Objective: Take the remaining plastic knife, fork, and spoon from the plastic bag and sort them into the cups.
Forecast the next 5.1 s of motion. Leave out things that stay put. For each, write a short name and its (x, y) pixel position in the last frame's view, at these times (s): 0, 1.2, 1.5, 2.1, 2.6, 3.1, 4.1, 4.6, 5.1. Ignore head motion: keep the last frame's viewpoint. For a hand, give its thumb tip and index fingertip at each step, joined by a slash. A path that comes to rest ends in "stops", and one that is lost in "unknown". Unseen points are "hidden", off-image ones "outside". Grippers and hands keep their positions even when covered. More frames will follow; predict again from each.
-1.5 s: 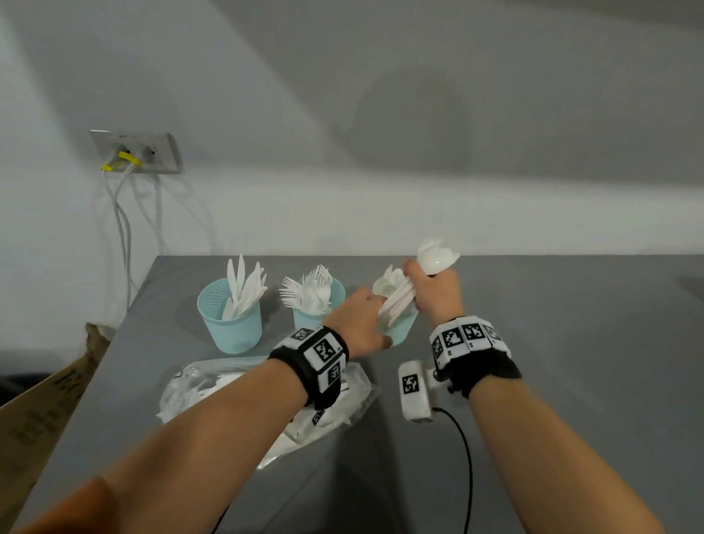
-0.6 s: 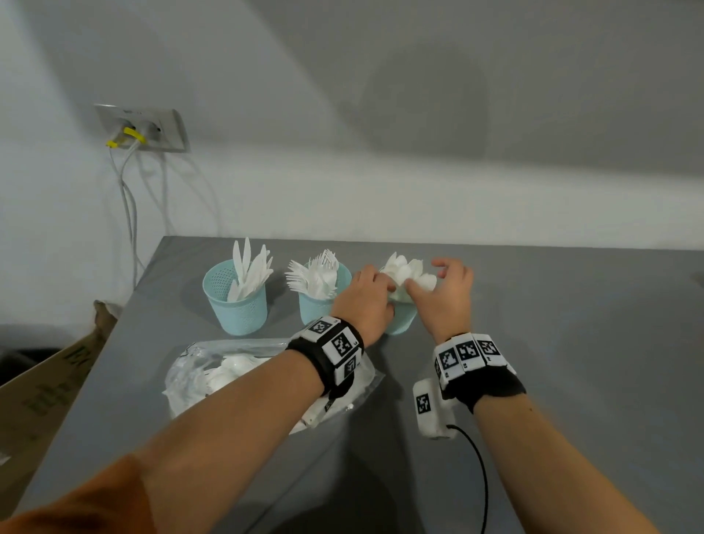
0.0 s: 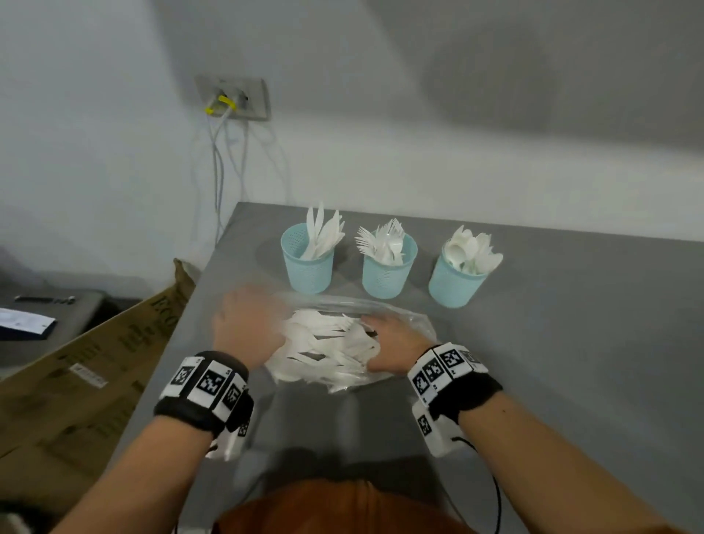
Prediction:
large bunch of white plastic cutlery: (324, 344) (300, 344) (306, 338) (310, 331) (319, 329) (314, 325) (330, 270) (312, 266) (278, 293)
left hand: (283, 335)/(287, 309) (273, 347)/(276, 295) (267, 343)/(274, 290) (282, 329)/(292, 310) (295, 321)/(296, 317) (282, 294)/(280, 292) (350, 333)/(340, 283) (335, 296)/(328, 260) (330, 313)/(320, 286)
right hand: (366, 361)/(360, 320) (328, 362)/(337, 333) (332, 342)/(337, 334) (336, 333)/(341, 325) (341, 331)/(351, 326) (335, 343)/(351, 334) (304, 265)/(322, 260) (290, 282)/(312, 253) (276, 272)/(275, 254)

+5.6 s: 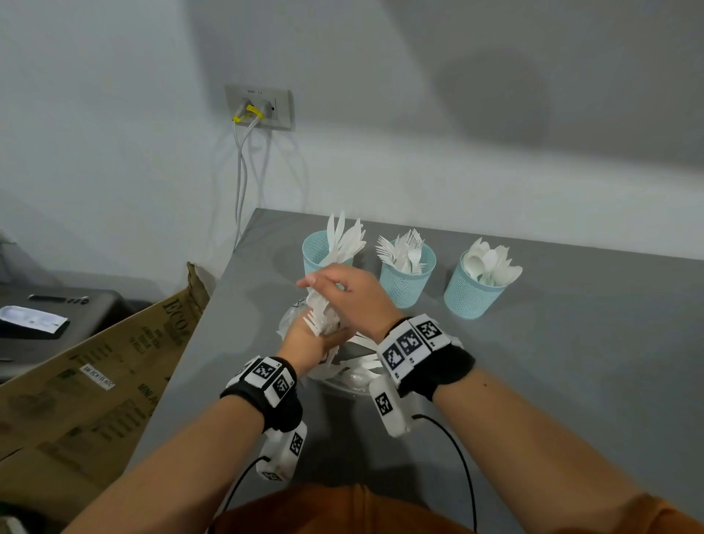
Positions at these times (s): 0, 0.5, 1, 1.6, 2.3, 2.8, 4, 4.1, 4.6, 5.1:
large bunch of white plastic cutlery: (322, 312) (334, 304) (339, 290) (336, 276) (294, 257) (299, 256) (300, 252) (300, 255) (302, 261) (285, 253)
white plastic knife: hidden hidden (333, 265) (341, 207) (334, 230) hidden hidden hidden hidden hidden
white plastic knife: hidden hidden hidden hidden hidden hidden hidden hidden (314, 224) (338, 229)
left hand: (353, 329)/(343, 301) (361, 317)/(353, 301) (367, 309)/(356, 289) (357, 293)/(354, 290) (314, 265)/(311, 265) (317, 268)/(309, 261) (306, 258)/(299, 237) (309, 263)/(303, 242) (320, 279)/(312, 271) (311, 256)/(312, 260)
right hand: (309, 274)/(297, 282) (349, 265)/(327, 263) (339, 251)/(331, 248) (337, 195)/(345, 212) (334, 205)/(335, 204) (306, 220)/(304, 216) (320, 209)/(311, 207) (313, 227)/(303, 226) (318, 210)/(316, 210) (351, 196)/(343, 198)

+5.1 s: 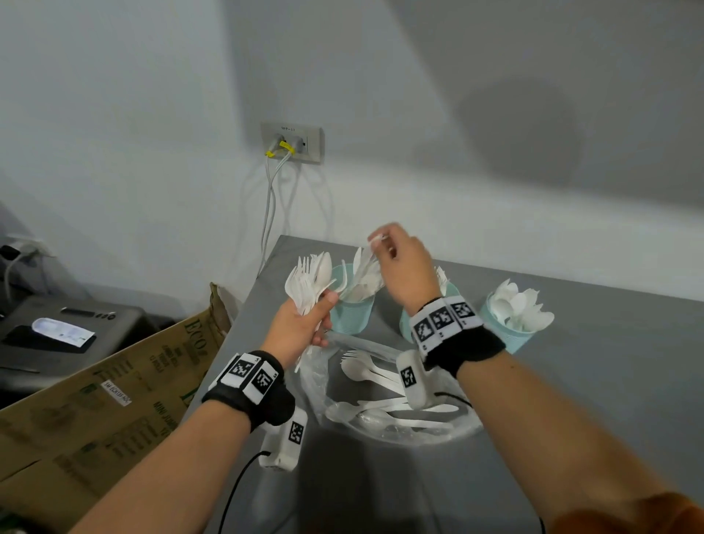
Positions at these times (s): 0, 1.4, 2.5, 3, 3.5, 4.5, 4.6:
large bunch of white plastic cutlery: (309, 288) (396, 280) (399, 274) (381, 274) (412, 285) (396, 275) (395, 272)
bunch of white plastic forks: hidden (442, 290) (439, 280) (434, 281) (450, 269) (459, 273) (448, 282)
left hand: (335, 293)/(336, 297) (423, 286)/(426, 297) (405, 272)/(404, 272) (417, 312)/(397, 288) (439, 305)/(425, 291) (421, 293)/(408, 284) (410, 288)/(406, 283)
right hand: (378, 235)/(369, 237) (431, 274)/(421, 299) (403, 260)/(421, 271) (396, 283)/(405, 273) (443, 263)/(452, 265) (451, 270)/(461, 271) (443, 284)/(457, 276)

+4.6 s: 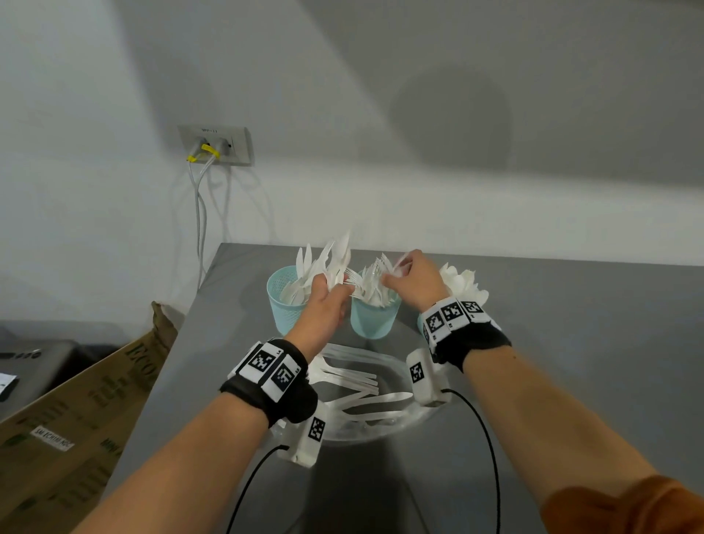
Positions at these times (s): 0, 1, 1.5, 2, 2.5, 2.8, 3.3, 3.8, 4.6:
large bunch of white plastic cutlery: (333, 270) (343, 265) (344, 262) (341, 261) (333, 254) (342, 254) (351, 256) (359, 257) (502, 270)
bunch of white plastic forks: hidden hidden (355, 268) (367, 277) (407, 250) (403, 264) (383, 271) hidden hidden
left hand: (349, 284)/(346, 280) (338, 288)/(331, 277) (355, 278)/(354, 283) (360, 298)/(348, 274) (331, 267)/(332, 263) (336, 274)/(339, 271) (341, 281)/(339, 273) (347, 278)/(341, 267) (460, 323)/(443, 298)
right hand: (384, 276)/(397, 266) (345, 257)/(355, 234) (327, 278)/(350, 250) (353, 271)/(364, 264) (400, 237)/(410, 232) (391, 267)/(401, 258) (387, 269)/(387, 272) (387, 273)/(384, 277) (488, 255)/(490, 272)

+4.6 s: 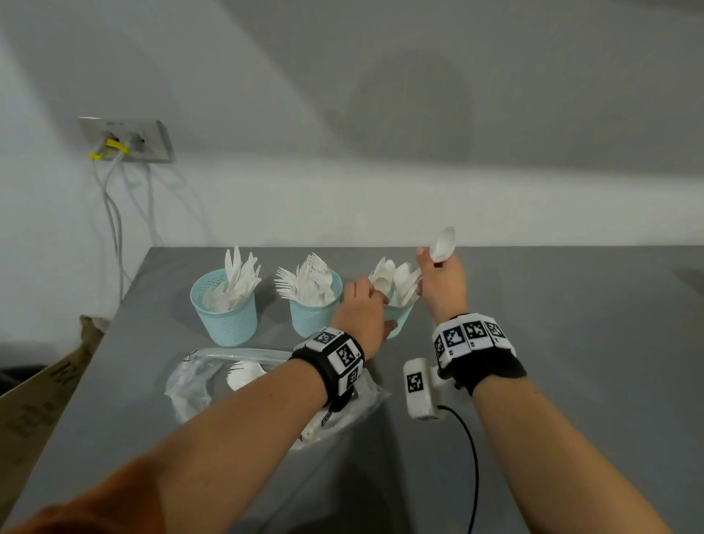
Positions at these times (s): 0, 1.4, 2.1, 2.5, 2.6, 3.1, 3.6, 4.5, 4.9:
clear plastic bag: (264, 394) (281, 395) (286, 391) (282, 392) (284, 391) (275, 388) stops
small bunch of white plastic cutlery: (249, 375) (251, 422) (215, 430) (214, 424) (217, 417) (195, 358) (192, 328) (246, 300) (249, 298)
few white plastic forks: hidden hidden hidden hidden hidden hidden hidden (323, 266) (314, 281)
left hand: (397, 317)/(381, 293) (204, 416)/(202, 367) (206, 415)/(206, 347) (200, 413)/(197, 344) (199, 410)/(197, 344) (243, 386)/(241, 346) (266, 334)/(272, 318) (289, 299)/(302, 307) (291, 301)/(300, 304)
right hand: (418, 248)/(419, 265) (314, 420)/(304, 392) (267, 426)/(268, 375) (269, 418)/(276, 381) (273, 408)/(281, 383) (230, 333)/(226, 335) (250, 297)/(241, 301) (309, 255)/(321, 242) (302, 271)/(310, 261)

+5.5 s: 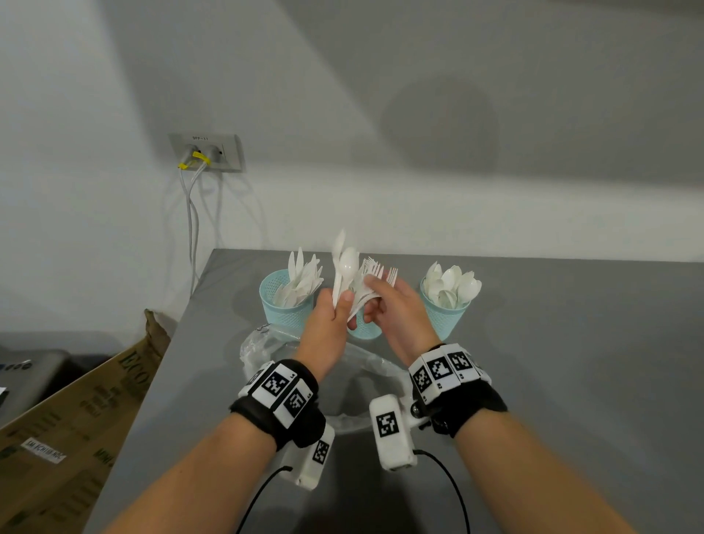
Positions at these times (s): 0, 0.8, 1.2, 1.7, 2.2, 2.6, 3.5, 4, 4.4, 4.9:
small bunch of white plastic cutlery: (343, 275) (328, 268) (309, 270) (289, 274) (230, 278) (250, 261) (430, 269) (478, 274) (462, 289) hidden
few white plastic forks: (370, 288) (384, 279) hidden hidden hidden hidden hidden hidden hidden hidden
white plastic knife: hidden hidden hidden (301, 281) (314, 242) (301, 274) hidden hidden hidden hidden
left hand: (348, 288)/(351, 299) (331, 285)/(337, 288) (313, 282)/(324, 291) (294, 290)/(303, 303) (240, 295)/(252, 302) (247, 280)/(269, 281) (424, 304)/(426, 302) (445, 307)/(431, 292) (445, 304)/(429, 293) (427, 307)/(429, 296)
right hand: (367, 281)/(363, 275) (376, 274)/(386, 269) (384, 267)/(377, 266) (299, 286)/(313, 269) (325, 229)/(314, 218) (293, 279)/(294, 285) (413, 266)/(422, 278) (462, 271)/(465, 275) (449, 296)/(459, 280) (457, 299)/(453, 284)

